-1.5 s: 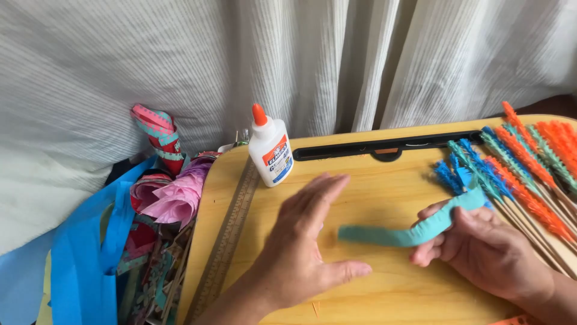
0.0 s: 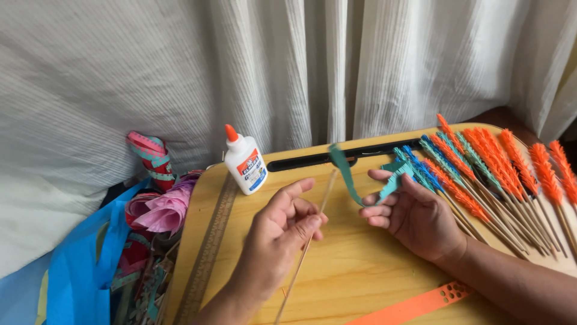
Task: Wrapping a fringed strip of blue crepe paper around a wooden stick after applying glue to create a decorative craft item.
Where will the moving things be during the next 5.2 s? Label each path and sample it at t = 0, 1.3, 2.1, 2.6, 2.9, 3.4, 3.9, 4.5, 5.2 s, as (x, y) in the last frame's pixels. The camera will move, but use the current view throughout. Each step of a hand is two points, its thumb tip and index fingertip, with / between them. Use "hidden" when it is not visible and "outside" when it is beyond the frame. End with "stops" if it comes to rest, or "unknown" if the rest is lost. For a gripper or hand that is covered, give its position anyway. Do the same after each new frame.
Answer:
teal fringed crepe paper strip: (379, 196) (396, 230) (392, 231) (396, 225) (395, 227) (393, 230) (388, 232) stops
thin wooden stick: (307, 244) (328, 249) (340, 250) (361, 247) (359, 249) (357, 253) (358, 272) (362, 275) (362, 275)
white glue bottle with orange cap: (245, 164) (245, 164) (245, 164) (245, 164) (243, 161) (261, 179) (267, 174) (277, 179) (278, 180)
left hand: (318, 218)/(315, 184) (341, 232)/(348, 234) (345, 221)/(349, 214) (223, 161)/(211, 150) (255, 170)/(254, 169) (260, 169)/(261, 166) (287, 196)/(274, 181) (300, 203)/(281, 185) (301, 203)/(284, 189)
right hand: (405, 176)/(371, 174) (365, 241)/(346, 208) (353, 251)/(337, 250) (362, 239)/(359, 243) (360, 247)/(357, 250) (359, 256)/(357, 257) (354, 268)/(352, 268) stops

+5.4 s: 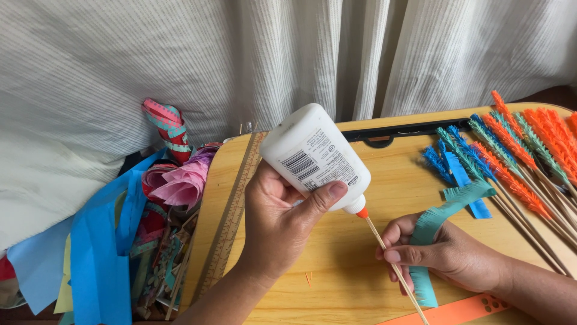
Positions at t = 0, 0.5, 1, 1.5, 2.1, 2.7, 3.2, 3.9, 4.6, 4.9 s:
teal fringed crepe paper strip: (428, 223) (428, 223) (429, 222) (428, 222) (427, 223) (430, 220) (444, 214) (459, 204) (479, 175) (487, 166)
thin wooden stick: (395, 266) (395, 266) (393, 263) (389, 259) (386, 255) (386, 257) (391, 243) (377, 194) (386, 218) (385, 222)
white glue bottle with orange cap: (316, 158) (317, 159) (312, 155) (297, 146) (263, 138) (264, 127) (269, 131) stops
left hand: (342, 187)/(318, 166) (342, 189)/(320, 170) (337, 183)/(316, 166) (322, 173)/(301, 163) (285, 150)/(261, 130) (275, 140)/(277, 130) (285, 146)/(312, 138) (396, 217)/(390, 228) (384, 232)/(393, 245) (383, 235)/(396, 234)
right hand: (388, 257)/(384, 258) (388, 258)/(383, 259) (387, 257)/(384, 260) (387, 258)/(384, 261) (387, 259)/(382, 259) (386, 256)/(384, 255) (396, 229)/(391, 232) (415, 202)/(399, 187) (448, 178)/(450, 182) (459, 170)/(466, 160)

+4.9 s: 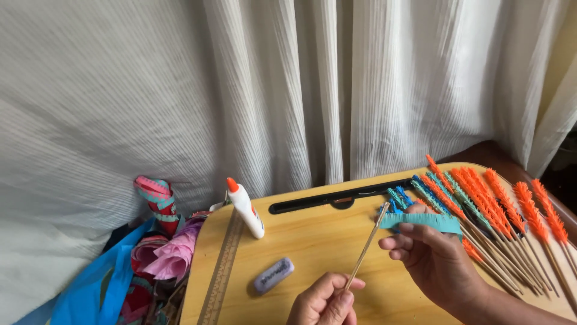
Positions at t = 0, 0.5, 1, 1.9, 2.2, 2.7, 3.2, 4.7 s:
teal fringed crepe paper strip: (426, 221) (430, 203) (421, 201) (415, 206) (405, 197) (408, 201) (409, 201) (405, 209)
thin wooden stick: (352, 278) (346, 270) (337, 267) (337, 268) (338, 270) stops
left hand: (350, 291)/(362, 288) (340, 280)/(354, 275) (332, 274)/(344, 272) (333, 274)/(344, 273) (335, 275)/(346, 275) (334, 275)/(349, 276) (335, 276)/(349, 285) (334, 277)/(347, 286)
right hand: (406, 226)/(410, 217) (394, 204)/(398, 195) (381, 199)/(386, 193) (382, 202)/(378, 202) (384, 203)/(367, 205) (381, 205)/(370, 210) (382, 205)/(372, 217) (372, 208)/(370, 188)

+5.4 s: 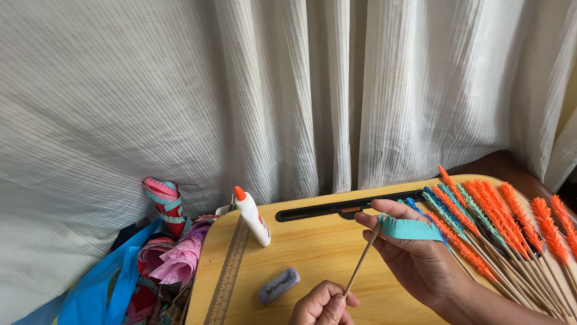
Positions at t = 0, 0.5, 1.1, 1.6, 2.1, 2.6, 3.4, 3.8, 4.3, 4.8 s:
teal fringed crepe paper strip: (415, 229) (418, 234) (419, 235) (422, 236) (425, 240) (430, 240) (421, 239) (418, 242) (411, 227) (417, 224)
right hand: (379, 228)/(378, 205) (382, 227)/(373, 200) (382, 225)/(371, 200) (385, 226)/(376, 202) (385, 225)/(377, 198) (388, 227)/(381, 197) (379, 231)/(374, 200) (378, 234)/(373, 203) (396, 242)/(372, 195) (380, 226)/(374, 203)

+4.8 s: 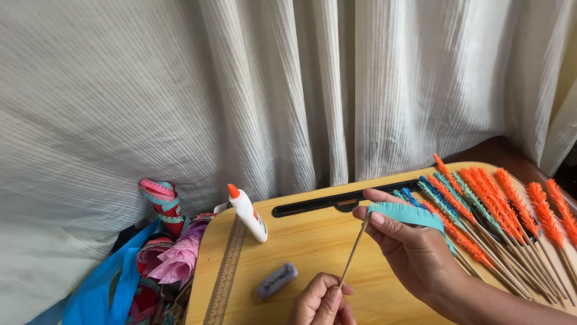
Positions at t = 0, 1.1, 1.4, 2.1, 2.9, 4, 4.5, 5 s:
teal fringed crepe paper strip: (411, 214) (403, 238) (399, 249) (395, 253) (395, 264) (382, 278) (408, 305) (397, 307)
thin wooden stick: (343, 278) (341, 289) (333, 288) (327, 287) (325, 281) (323, 286) (325, 284) (328, 285)
left hand: (339, 287)/(351, 295) (339, 290)/(337, 267) (329, 293)/(334, 267) (323, 291)/(329, 263) (320, 289)/(334, 258) (316, 297)/(331, 268) (318, 292)/(335, 264) (322, 293)/(340, 265)
right hand: (374, 218)/(367, 194) (357, 250)/(348, 213) (354, 257)/(341, 222) (360, 258)/(341, 229) (357, 269)/(349, 222) (533, 322)/(523, 209) (362, 265)/(347, 248) (347, 265)/(344, 268)

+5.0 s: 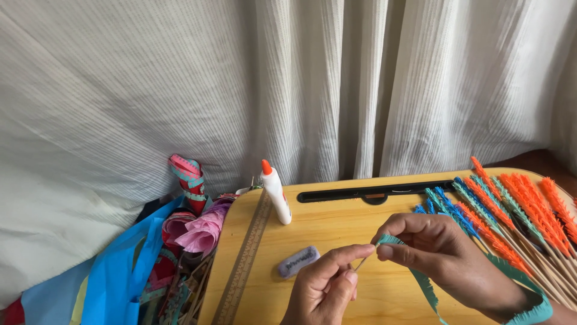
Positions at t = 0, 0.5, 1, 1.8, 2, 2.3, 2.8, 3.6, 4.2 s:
teal fringed crepe paper strip: (431, 296) (425, 296) (423, 297) (421, 299) (421, 299) (421, 300) (422, 301) (411, 302) (418, 313)
left hand: (351, 274)/(372, 249) (348, 275)/(371, 251) (347, 275)/(367, 247) (350, 279)/(354, 247) (351, 279)/(353, 248) (353, 280)/(362, 244) (350, 276)/(367, 248) (350, 280)/(357, 249) (345, 277)/(367, 249)

